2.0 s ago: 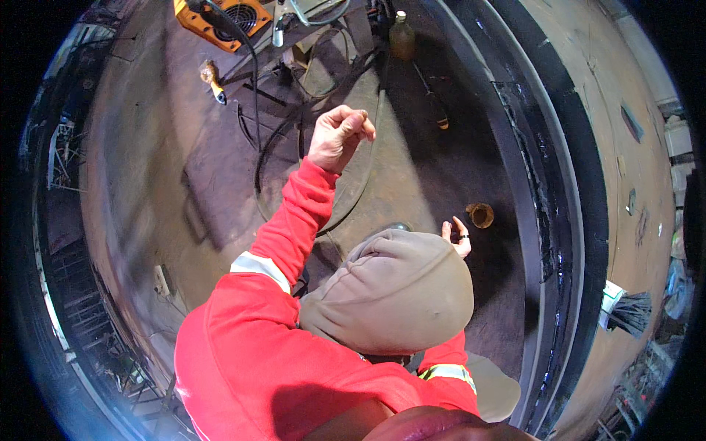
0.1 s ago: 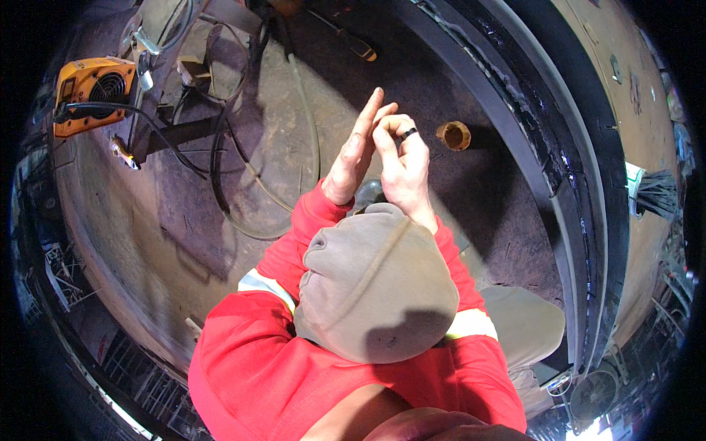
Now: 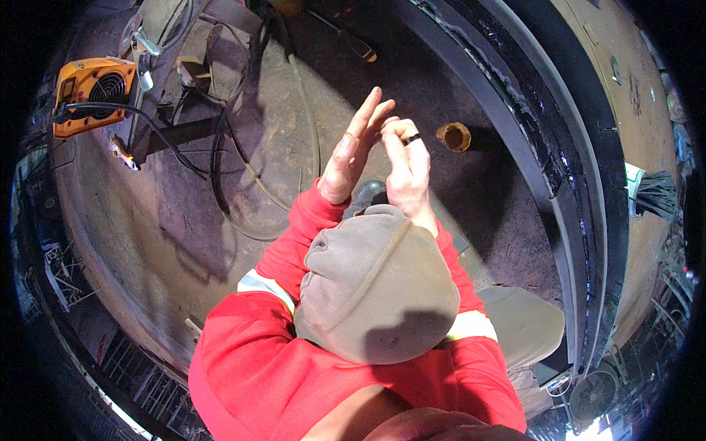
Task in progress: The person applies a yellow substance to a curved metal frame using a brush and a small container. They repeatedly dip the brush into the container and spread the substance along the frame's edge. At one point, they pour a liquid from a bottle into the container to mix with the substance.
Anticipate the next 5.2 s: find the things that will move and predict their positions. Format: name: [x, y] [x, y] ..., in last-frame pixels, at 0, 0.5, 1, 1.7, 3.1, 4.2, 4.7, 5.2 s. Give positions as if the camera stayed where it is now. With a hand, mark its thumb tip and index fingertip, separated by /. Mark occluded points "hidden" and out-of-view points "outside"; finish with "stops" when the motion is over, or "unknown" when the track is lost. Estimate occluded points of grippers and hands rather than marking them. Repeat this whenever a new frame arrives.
left hand: [343, 138]/[375, 93] [356, 170]/[385, 109] [370, 190]/[388, 118] [314, 167]/[378, 129] [367, 190]/[386, 120] [297, 116]/[366, 81] [323, 124]/[361, 100] [285, 9]/[265, 14]
right hand: [387, 135]/[382, 139] [398, 124]/[405, 112] [396, 134]/[401, 119] [431, 114]/[433, 113] [392, 134]/[399, 126] [355, 131]/[352, 110] [362, 136]/[366, 129] [391, 162]/[394, 166]

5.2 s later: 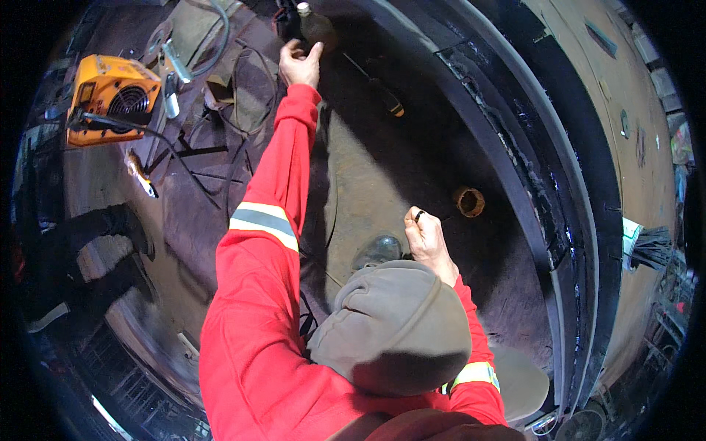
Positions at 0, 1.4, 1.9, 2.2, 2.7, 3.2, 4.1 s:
clear bottle of amber liquid: [318, 30] [379, 222] [383, 217] [392, 236] [400, 239] [404, 245] [395, 248]
small white bottle cap: [303, 9] [360, 160] [381, 165] [416, 215] [455, 256] stops
small dark cup with yellow-coated interior: [470, 202] [456, 188] [425, 193] [437, 202] stops
left hand: [321, 46]/[299, 46] [335, 201]/[373, 195] [375, 247]/[359, 191] [377, 248]/[372, 200] [374, 239]/[379, 209] [374, 246]/[385, 213] [364, 260]/[377, 218]
right hand: [409, 224]/[411, 228] [444, 202]/[470, 191] [422, 210]/[449, 190] [447, 233]/[455, 222] [437, 241]/[437, 233] [433, 241]/[431, 237] [439, 242]/[436, 234]

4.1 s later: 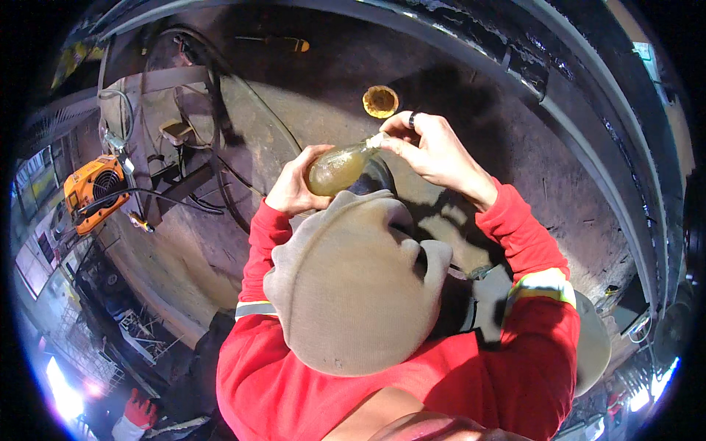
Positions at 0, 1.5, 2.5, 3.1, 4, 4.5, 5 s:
clear bottle of amber liquid: [336, 168] [359, 95] [364, 97] [357, 102] [358, 99] stops
small white bottle cap: [375, 141] [428, 68] [415, 78] [408, 77] [404, 81] stops
left hand: [337, 196]/[332, 149] [329, 118]/[338, 71] [334, 115]/[346, 65] [330, 120]/[339, 71] [326, 121]/[334, 70] [321, 121]/[337, 59] [320, 123]/[328, 66]
right hand: [387, 138]/[385, 132] [435, 74]/[432, 64] [420, 83]/[417, 75] [416, 85]/[417, 77] [408, 86]/[410, 84] [405, 85]/[409, 81] [402, 84]/[409, 85]

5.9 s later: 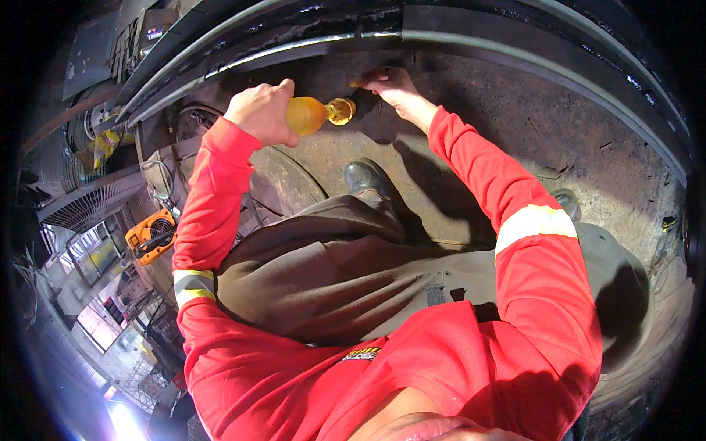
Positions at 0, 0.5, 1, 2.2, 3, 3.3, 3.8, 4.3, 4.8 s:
left hand: [289, 137]/[283, 99] [289, 137]/[284, 99] [289, 136]/[283, 98] [293, 142]/[288, 100] [306, 132]/[306, 110] [301, 135]/[297, 92] [295, 135]/[287, 98] stops
right hand: [359, 84]/[360, 80] [352, 83]/[355, 80] [352, 86]/[354, 83] [358, 87]/[360, 82] [380, 76]/[381, 71] [368, 81]/[372, 79] [361, 85]/[366, 85] stops

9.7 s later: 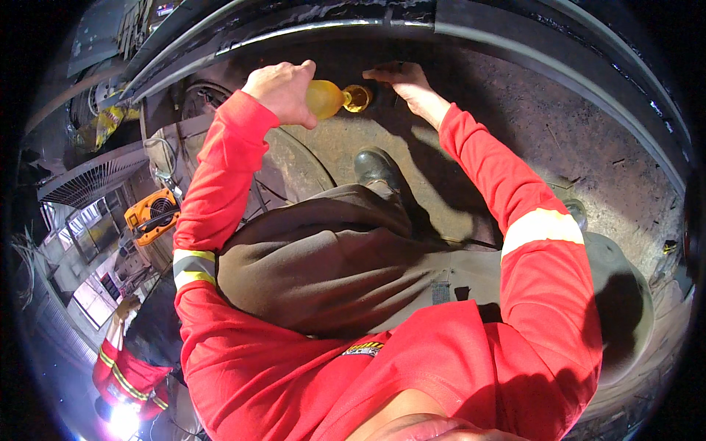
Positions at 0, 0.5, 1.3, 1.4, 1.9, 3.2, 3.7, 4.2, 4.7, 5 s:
clear bottle of amber liquid: [323, 99] [323, 98] [323, 99] [323, 99] [322, 98] [322, 99] [318, 102] [324, 140] [321, 146] [309, 147]

